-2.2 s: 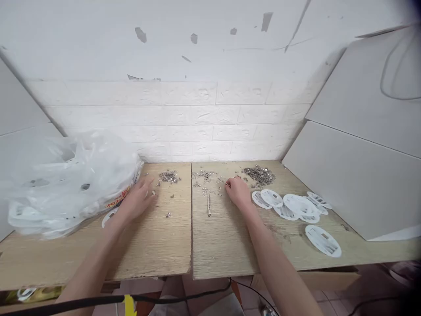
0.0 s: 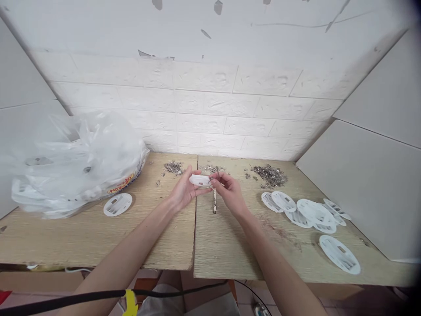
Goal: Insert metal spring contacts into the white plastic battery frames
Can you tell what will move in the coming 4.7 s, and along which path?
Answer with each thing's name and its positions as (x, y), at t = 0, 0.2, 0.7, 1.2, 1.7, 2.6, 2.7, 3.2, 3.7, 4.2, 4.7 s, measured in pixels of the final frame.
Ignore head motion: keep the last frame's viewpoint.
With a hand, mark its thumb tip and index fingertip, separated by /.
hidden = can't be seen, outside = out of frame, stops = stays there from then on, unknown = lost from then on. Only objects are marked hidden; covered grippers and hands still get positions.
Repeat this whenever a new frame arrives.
round white plastic battery frame: (200, 181) (206, 179) (203, 183) (208, 178) (204, 185) (199, 190) (200, 190) (199, 193) (202, 190) stops
thin metal screwdriver: (218, 174) (224, 172) (224, 173) (217, 179) (224, 175) (215, 184) (214, 184) (213, 187) (217, 182) (228, 174) (219, 184)
left hand: (196, 167)/(201, 174) (203, 173)/(203, 171) (208, 184)/(206, 177) (212, 186)/(207, 169) (206, 184)/(209, 183) (207, 185)/(210, 185) (207, 186)/(210, 185) (205, 189)/(208, 189) (205, 188)/(212, 186) (209, 189)/(210, 176) (213, 190)/(211, 185)
right hand: (211, 179)/(210, 180) (216, 176)/(215, 177) (216, 177)/(214, 176) (212, 180)/(210, 181) (214, 179)/(212, 178) (207, 187)/(205, 189) (206, 188)/(205, 190) (203, 192)/(205, 197) (207, 187)/(207, 189) (218, 177)/(216, 177) (212, 182)/(213, 184)

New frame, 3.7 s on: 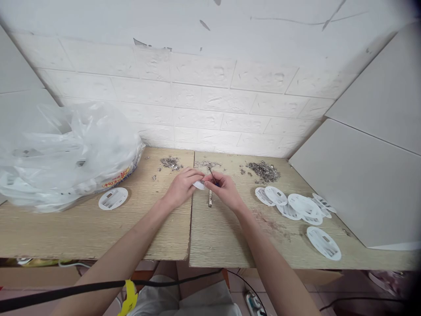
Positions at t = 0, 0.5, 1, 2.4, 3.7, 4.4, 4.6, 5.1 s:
round white plastic battery frame: (199, 184) (201, 184) (201, 186) (202, 187) (201, 192) (199, 175) stops
thin metal screwdriver: (213, 176) (224, 169) (215, 179) (209, 175) (212, 174) (211, 179) stops
left hand: (201, 182)/(208, 181) (205, 184)/(206, 171) (209, 184)/(208, 180) (205, 176)/(204, 183) (204, 186)/(207, 185) (196, 165)/(203, 168) (196, 164)/(199, 168) (196, 164)/(199, 171)
right hand: (203, 181)/(203, 184) (214, 171)/(212, 172) (208, 176)/(209, 179) (208, 178)/(208, 180) (203, 184)/(207, 181) (211, 174)/(207, 180) (209, 179)/(209, 189) (211, 179)/(208, 183)

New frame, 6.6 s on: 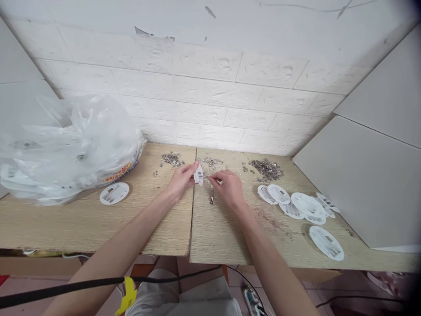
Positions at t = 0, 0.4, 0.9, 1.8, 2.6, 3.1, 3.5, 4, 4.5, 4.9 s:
silver nail clipper: (212, 194) (212, 194) (212, 194) (212, 194) (212, 194) (212, 194) (212, 194) (212, 194) (219, 173) (215, 173)
left hand: (200, 161)/(201, 172) (202, 163)/(202, 173) (202, 162)/(202, 173) (201, 162)/(201, 173) (204, 165)/(204, 170) (208, 166)/(207, 169) (203, 163)/(206, 166) (202, 167)/(198, 166) (206, 172)/(202, 170) (208, 176)/(207, 172)

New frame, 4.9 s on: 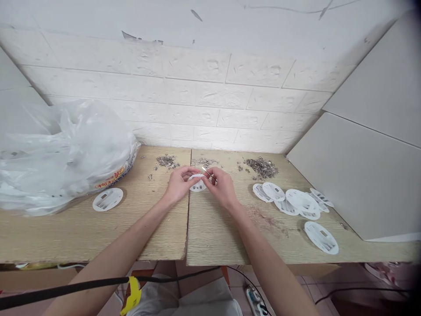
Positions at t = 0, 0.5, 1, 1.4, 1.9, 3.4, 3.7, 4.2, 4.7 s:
round white plastic battery frame: (197, 183) (199, 180) (200, 189) (201, 195) stops
left hand: (202, 178)/(201, 173) (199, 178)/(200, 179) (202, 181)/(201, 176) (201, 189)/(201, 188) (201, 190)/(201, 189) (199, 191)/(200, 189) (199, 191)/(200, 189) (194, 184)/(199, 187) (194, 181)/(199, 183)
right hand: (204, 177)/(205, 178) (204, 179)/(204, 179) (205, 183)/(205, 182) (205, 190)/(206, 190) (206, 191)/(206, 190) (205, 192)/(206, 191) (206, 185)/(207, 190) (207, 179)/(207, 182) (207, 174)/(207, 178)

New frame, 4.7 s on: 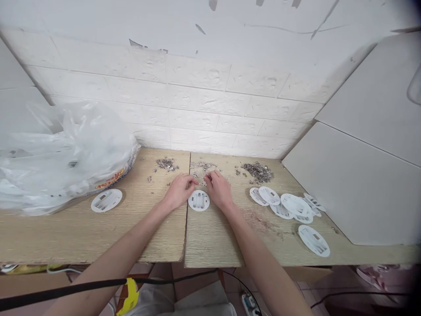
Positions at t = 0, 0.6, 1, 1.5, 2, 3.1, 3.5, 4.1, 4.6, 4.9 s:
round white plastic battery frame: (199, 200) (199, 200) (199, 200) (199, 200) (199, 192) (198, 190) (198, 190) (205, 185) (200, 183) (201, 183)
thin metal screwdriver: hidden (207, 176) (208, 176) (215, 178) (215, 177) (211, 176) (212, 176) (217, 175) stops
left hand: (194, 184)/(198, 186) (202, 180)/(201, 181) (199, 180)/(200, 183) (202, 192)/(197, 188) (199, 187)/(197, 186) (204, 180)/(200, 183) (204, 180)/(201, 183) (206, 193)/(203, 177) (200, 173)/(205, 174) (200, 173)/(205, 177)

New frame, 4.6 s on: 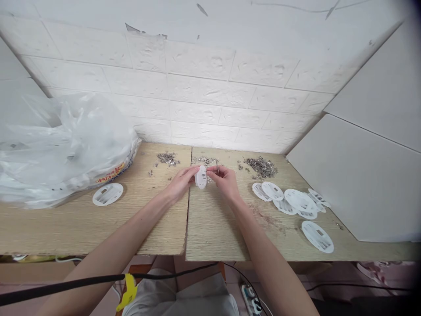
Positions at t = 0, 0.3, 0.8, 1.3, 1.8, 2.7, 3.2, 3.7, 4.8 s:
round white plastic battery frame: (201, 177) (202, 178) (202, 179) (202, 179) (202, 180) (190, 175) (190, 176) (191, 176) (195, 184)
thin metal screwdriver: (218, 169) (217, 169) (216, 170) (216, 170) (215, 170) (204, 176) (204, 176) (205, 178) hidden
left hand: (201, 167)/(207, 168) (201, 168)/(207, 171) (202, 168)/(208, 171) (203, 169)/(208, 172) (205, 171)/(209, 176) (189, 162)/(191, 171) unknown
right hand: (208, 171)/(207, 172) (208, 172)/(207, 172) (206, 173)/(205, 174) (206, 172)/(208, 177) (205, 173)/(207, 179) (205, 177)/(199, 179) (205, 177)/(200, 181) (204, 178)/(200, 180) (203, 181)/(200, 184)

